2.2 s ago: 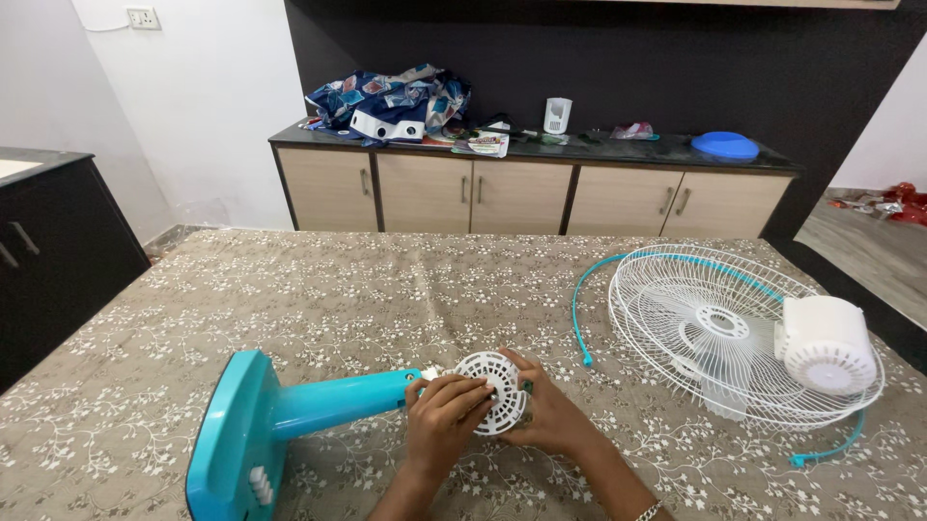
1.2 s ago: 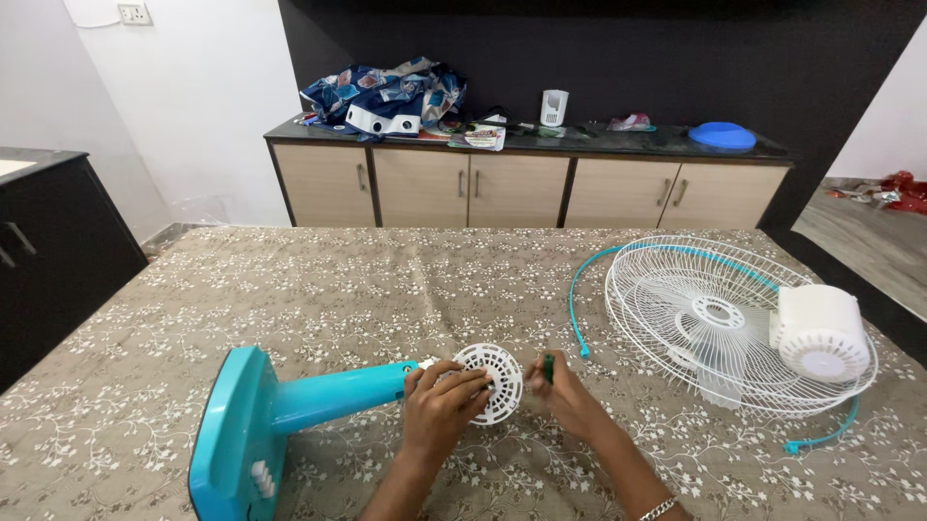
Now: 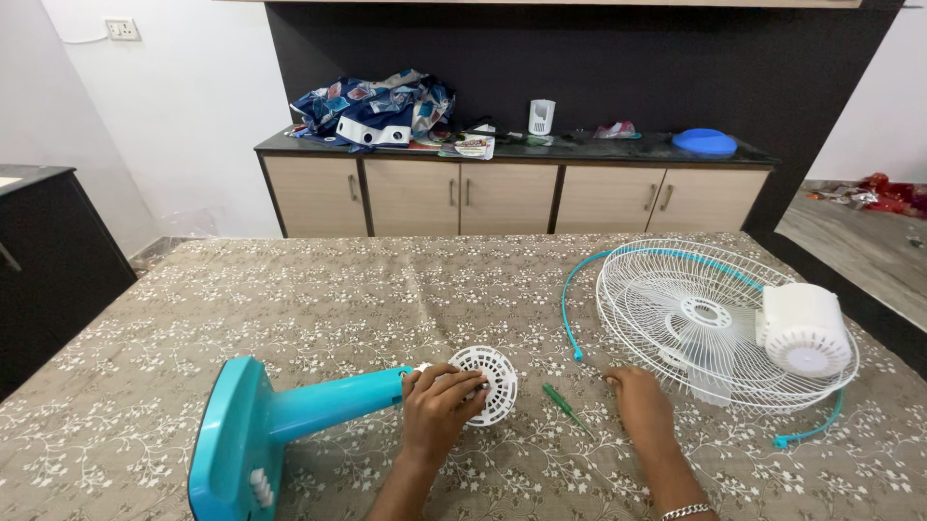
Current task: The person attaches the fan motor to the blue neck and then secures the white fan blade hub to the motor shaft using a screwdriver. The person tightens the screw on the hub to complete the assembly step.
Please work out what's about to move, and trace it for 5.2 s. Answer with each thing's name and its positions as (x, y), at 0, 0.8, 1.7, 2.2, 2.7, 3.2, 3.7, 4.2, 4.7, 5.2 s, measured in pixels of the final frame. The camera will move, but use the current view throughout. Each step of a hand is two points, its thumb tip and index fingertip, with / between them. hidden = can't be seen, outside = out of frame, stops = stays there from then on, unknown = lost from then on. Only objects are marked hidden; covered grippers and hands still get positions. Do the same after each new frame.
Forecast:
right hand: (613, 382)/(606, 377) (514, 395)/(506, 391) (490, 405)/(502, 395) (490, 408)/(491, 402) (496, 404)/(499, 401) (488, 417)/(494, 406) (488, 419)/(494, 406) (487, 422)/(498, 420) (485, 419)/(490, 419) (487, 416)/(495, 411)

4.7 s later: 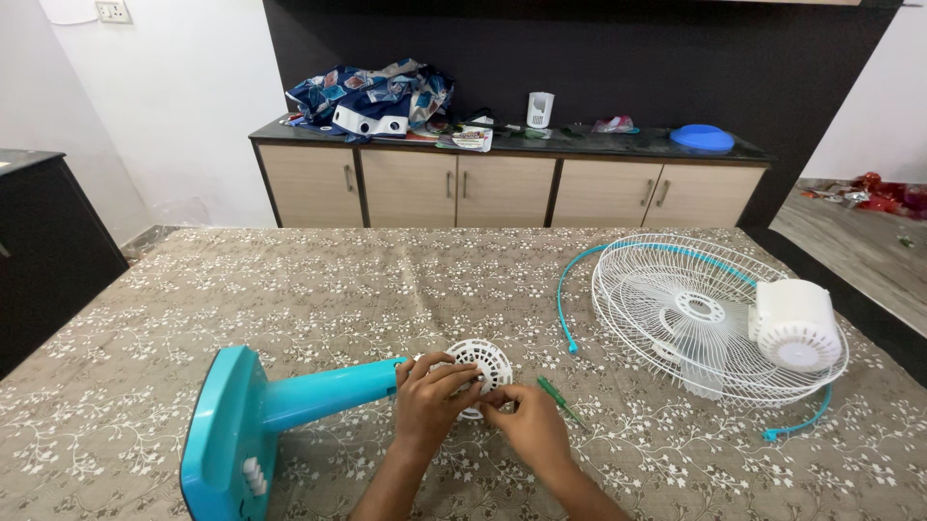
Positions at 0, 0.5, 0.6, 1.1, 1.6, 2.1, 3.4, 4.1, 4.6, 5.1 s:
right hand: (479, 409)/(484, 409) (480, 406)/(489, 401) (480, 407)/(491, 402) (481, 406)/(488, 398) (479, 405)/(488, 397) (571, 354)/(578, 354) (574, 359)/(570, 348) (516, 378)/(508, 375) (509, 377)/(504, 372) (522, 376)/(515, 356)

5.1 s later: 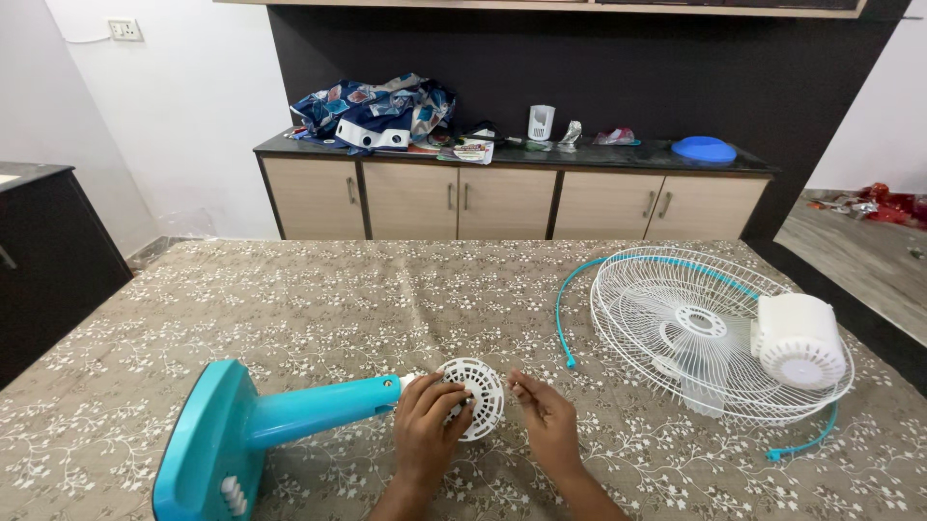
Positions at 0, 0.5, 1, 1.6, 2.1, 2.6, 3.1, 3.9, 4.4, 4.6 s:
right hand: (519, 394)/(512, 373) (492, 403)/(488, 395) (487, 407)/(486, 395) (485, 411)/(486, 396) (484, 404)/(492, 396) (482, 407)/(492, 396) (486, 409)/(488, 394) (483, 405)/(486, 394) (562, 366)/(564, 362) (594, 378)/(597, 367)

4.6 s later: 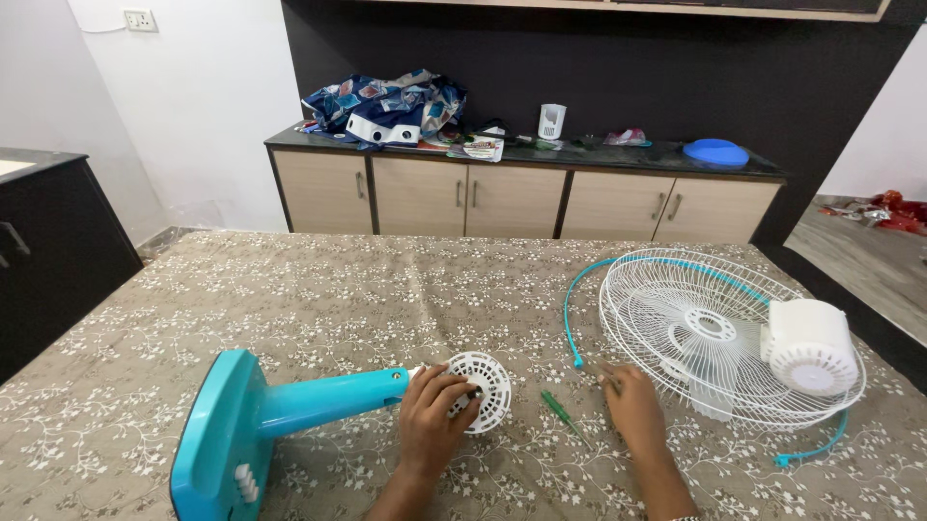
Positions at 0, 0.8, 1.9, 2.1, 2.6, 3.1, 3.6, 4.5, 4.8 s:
green-handled screwdriver: (559, 410) (559, 410) (559, 410) hidden hidden hidden hidden (544, 399) (552, 380)
left hand: (477, 400)/(468, 387) (477, 402)/(453, 389) (482, 403)/(447, 375) (479, 404)/(448, 375) (479, 411)/(451, 377) (478, 409)/(469, 389) stops
right hand: (601, 378)/(604, 367) (595, 386)/(599, 382) (547, 381)/(544, 373) (519, 390)/(529, 368) (476, 412)/(472, 381) (478, 406)/(476, 382) (502, 381)/(495, 365) (547, 405)/(555, 391) (555, 386)/(555, 379)

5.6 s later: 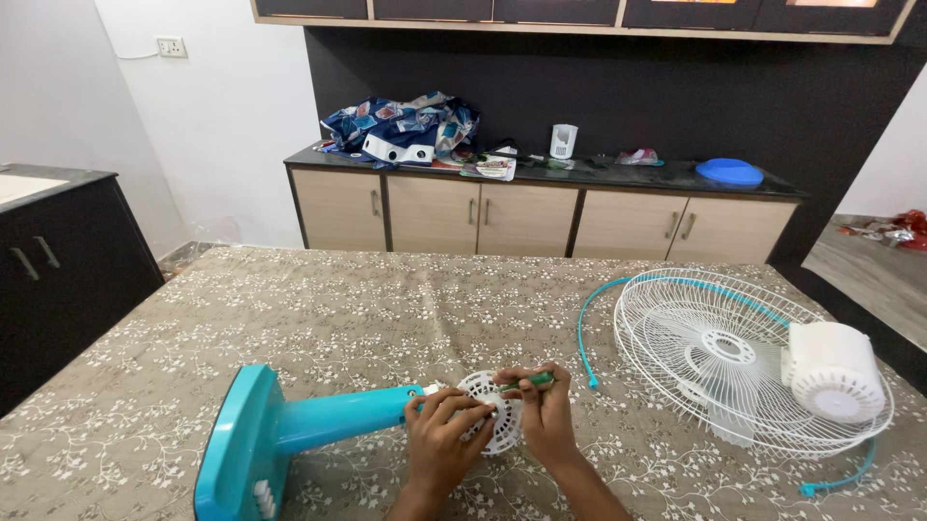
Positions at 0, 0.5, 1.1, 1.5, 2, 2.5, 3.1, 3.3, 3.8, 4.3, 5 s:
green-handled screwdriver: (533, 381) (527, 386) (504, 389) hidden hidden hidden hidden hidden (497, 395) stops
right hand: (526, 381)/(533, 367) (518, 387)/(525, 377) (506, 399)/(504, 376) (497, 408)/(487, 391) (505, 406)/(492, 383) (500, 412)/(484, 395) (496, 414)/(491, 390) (492, 422)/(489, 401) (504, 410)/(498, 388) (506, 403)/(501, 380) (510, 403)/(499, 379)

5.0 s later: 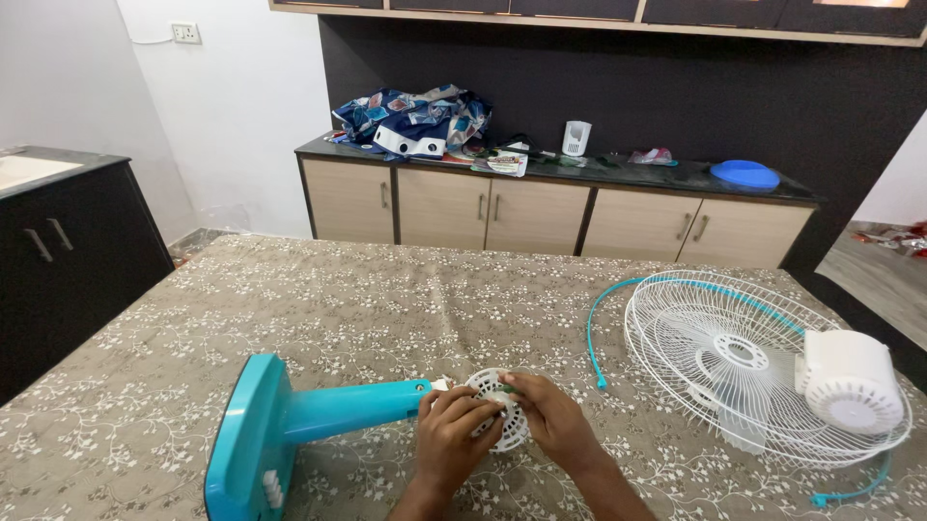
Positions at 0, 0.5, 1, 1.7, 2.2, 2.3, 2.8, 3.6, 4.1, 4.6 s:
right hand: (517, 399)/(507, 375) (508, 409)/(502, 394) (500, 412)/(500, 395) (488, 410)/(502, 392) (501, 410)/(484, 396) (498, 411)/(483, 400) (503, 413)/(493, 386) (514, 406)/(496, 391) (505, 407)/(505, 389) (512, 404)/(516, 386)

